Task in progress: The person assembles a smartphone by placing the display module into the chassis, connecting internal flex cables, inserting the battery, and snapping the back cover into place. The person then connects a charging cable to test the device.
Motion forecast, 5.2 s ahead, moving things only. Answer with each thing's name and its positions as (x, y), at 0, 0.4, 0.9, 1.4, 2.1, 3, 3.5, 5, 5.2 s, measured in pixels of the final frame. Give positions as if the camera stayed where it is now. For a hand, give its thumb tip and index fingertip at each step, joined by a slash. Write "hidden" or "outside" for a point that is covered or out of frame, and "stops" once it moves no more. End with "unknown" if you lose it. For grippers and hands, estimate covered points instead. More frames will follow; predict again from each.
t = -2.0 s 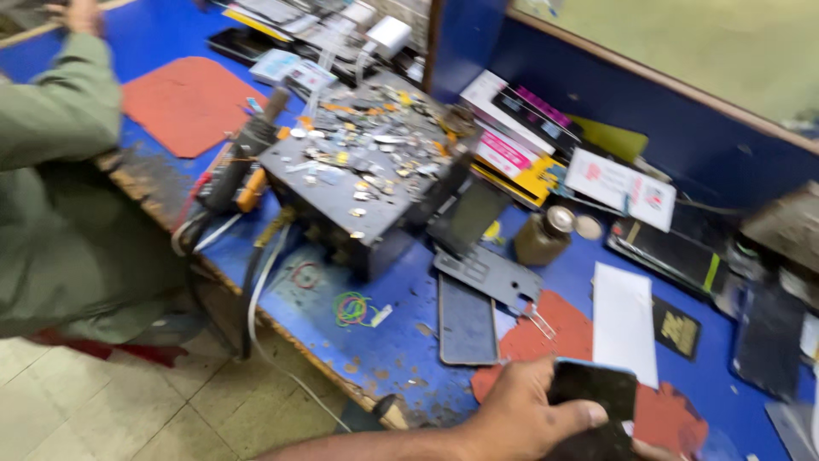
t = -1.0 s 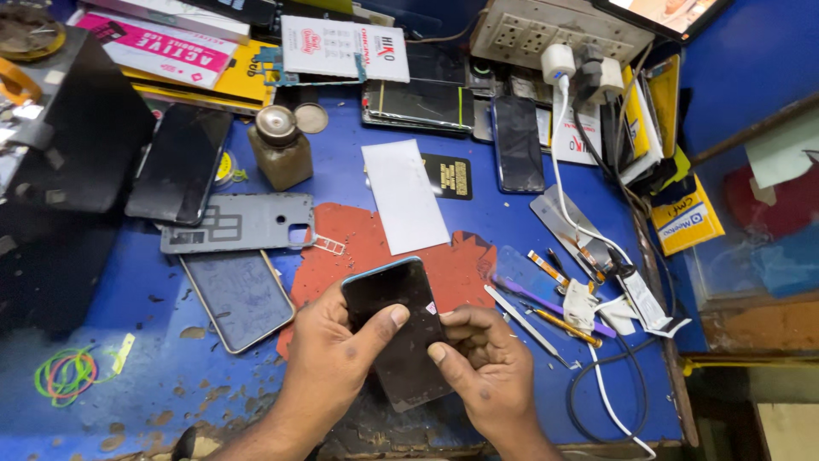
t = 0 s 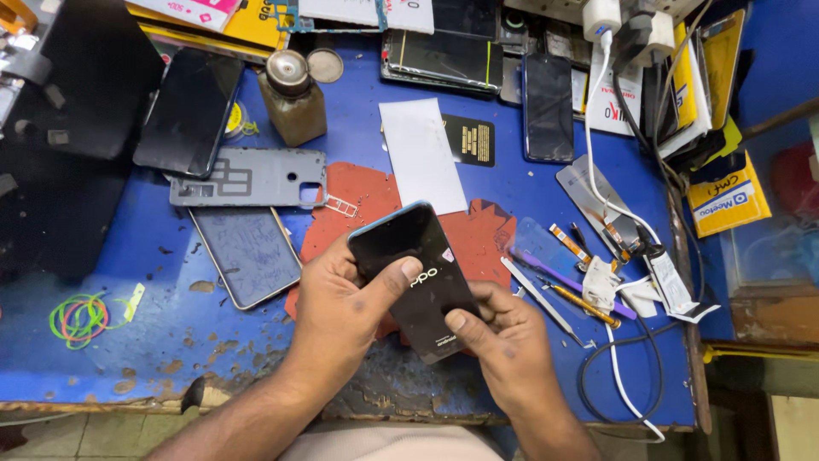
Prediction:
Oppo smartphone with blue frame: (417, 282) (421, 294) (412, 282) (406, 274) (409, 303) (398, 287) (427, 308) (455, 255) (451, 258)
white charging cable: outside outside outside outside outside outside outside (120, 399) (124, 385)
left hand: (412, 265)/(409, 246) (409, 279)/(412, 252) (389, 256)/(395, 241) (372, 242)/(375, 228) (355, 300)/(355, 275) (382, 256)/(377, 210) (415, 281)/(421, 234) (385, 362)/(384, 346) (396, 346)/(397, 334)
right hand: (455, 316)/(448, 290) (464, 324)/(459, 302) (479, 316)/(471, 285) (478, 307)/(471, 280) (468, 334)/(471, 301) (462, 313)/(457, 288) (454, 341)/(446, 305) (461, 285)/(448, 273) (456, 286)/(442, 272)

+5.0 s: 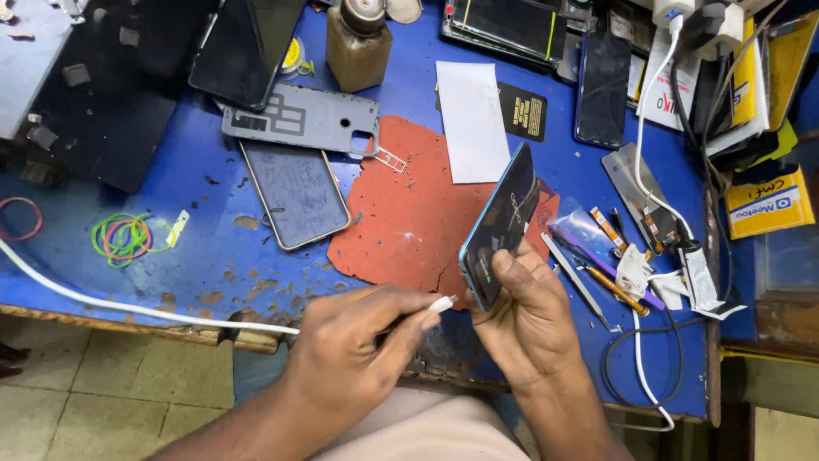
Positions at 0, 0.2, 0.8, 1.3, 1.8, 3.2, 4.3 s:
Oppo smartphone with blue frame: (500, 224) (497, 226) (513, 226) (511, 240) (487, 253) (454, 249) (444, 278)
white charging cable: (173, 316) (178, 304) (175, 311) (173, 315) (159, 332) (169, 331) (218, 318)
white rectangular sheet: (472, 122) (472, 122) (472, 122) (472, 122) (472, 122) (438, 310) (451, 249)
left hand: (429, 317)/(429, 301) (441, 303)/(443, 291) (423, 300)/(430, 273) (423, 301)/(420, 292) (428, 297)/(425, 261) (374, 285)/(388, 251) (366, 327)/(408, 284)
right hand: (504, 254)/(490, 242) (498, 255)/(483, 240) (489, 258)/(497, 221) (476, 272)/(487, 235) (446, 291)/(451, 263) (507, 314)/(497, 294) (539, 306)/(541, 295)

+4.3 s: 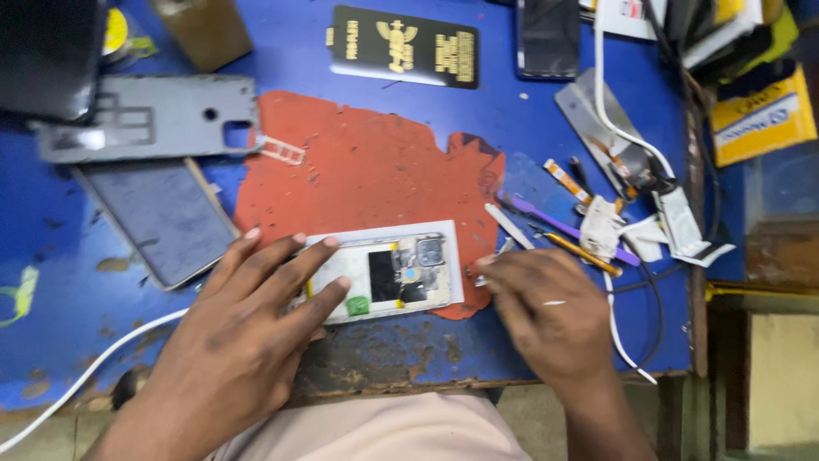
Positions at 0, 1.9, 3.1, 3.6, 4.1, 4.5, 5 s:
Oppo smartphone with blue frame: (369, 278) (296, 297) (381, 257) (377, 255) (377, 256) (380, 255) (382, 251)
long metal tweezers: (516, 233) hidden (520, 288) (507, 273) (528, 264) (512, 274) (534, 253)
left hand: (302, 339)/(338, 285) (256, 391)/(247, 384) (406, 320)/(412, 261) (413, 324)/(411, 275) (413, 328)/(414, 278) (411, 326)/(412, 278) (411, 321)/(412, 272)
right hand: (494, 281)/(493, 270) (507, 170)/(510, 151) (476, 292)/(503, 287) (479, 296)/(503, 286) (484, 287)/(492, 275) (468, 282)/(477, 276) (487, 273)/(496, 274)

